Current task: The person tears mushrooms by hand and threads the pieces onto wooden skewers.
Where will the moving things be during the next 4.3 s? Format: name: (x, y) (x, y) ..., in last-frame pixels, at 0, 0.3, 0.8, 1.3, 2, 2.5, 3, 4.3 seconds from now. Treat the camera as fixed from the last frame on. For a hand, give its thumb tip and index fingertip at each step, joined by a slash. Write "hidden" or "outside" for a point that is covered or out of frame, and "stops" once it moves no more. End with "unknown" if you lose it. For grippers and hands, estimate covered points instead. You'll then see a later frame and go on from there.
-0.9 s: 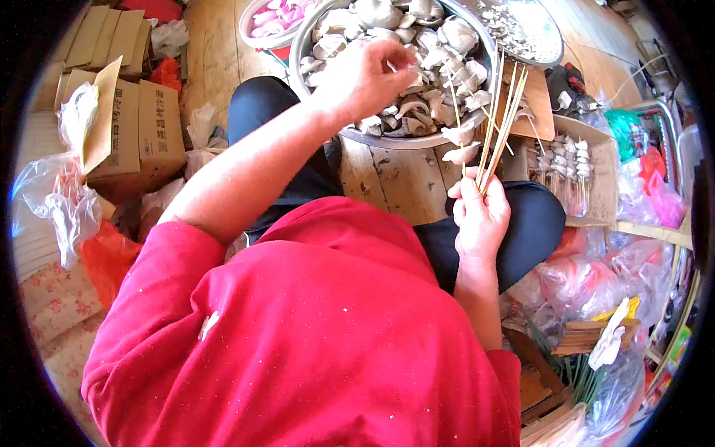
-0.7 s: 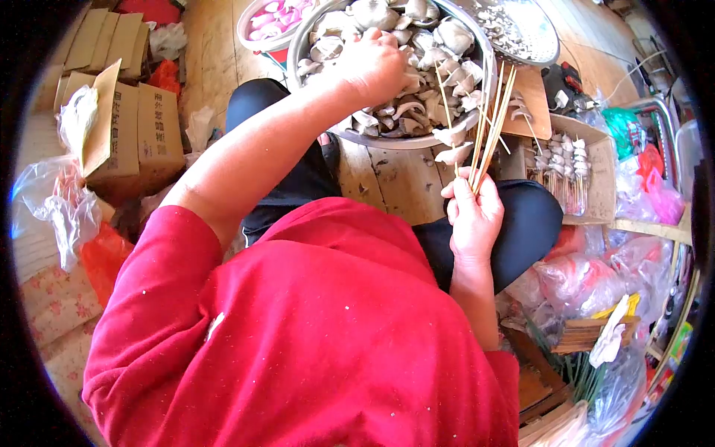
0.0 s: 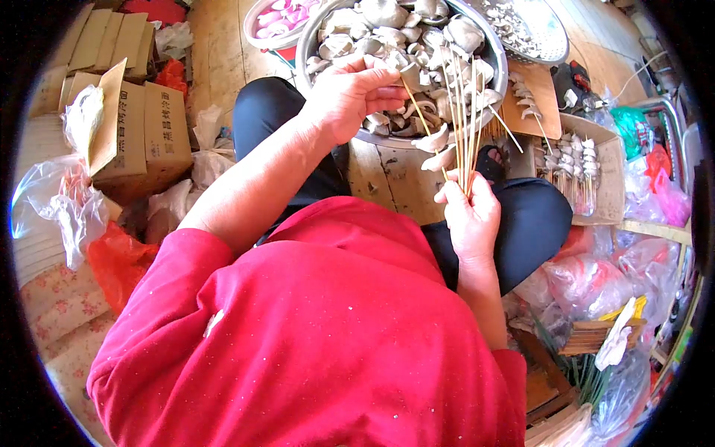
bunch of wooden skewers: (466, 132) (462, 134) (459, 133) (503, 133) (462, 132) (461, 134) (459, 135) (480, 134)
wooden skewer with mushroom pieces: (433, 145) (432, 148) (430, 146) (465, 140) (431, 145) (432, 147) (431, 148) (445, 141)
curved grey mushroom piece: (408, 76) (400, 70) (426, 116) (458, 115) (423, 124) (425, 125) (424, 127) (439, 122)
grey mushroom piece: hidden hidden hidden hidden (405, 70) (400, 69) (398, 72) (434, 104)
left hand: (388, 68)/(389, 67) (385, 66)/(385, 64) (417, 120)/(413, 115) (422, 84)/(416, 71) (383, 66)/(390, 68) (385, 73)/(388, 71) (377, 68)/(385, 68) (383, 44)/(384, 41)
right hand: (451, 184)/(449, 178) (450, 185)/(447, 182) (444, 185)/(442, 180) (468, 181)/(468, 175) (446, 184)/(445, 181) (449, 185)/(446, 181) (448, 187)/(445, 183) (458, 182)/(457, 179)

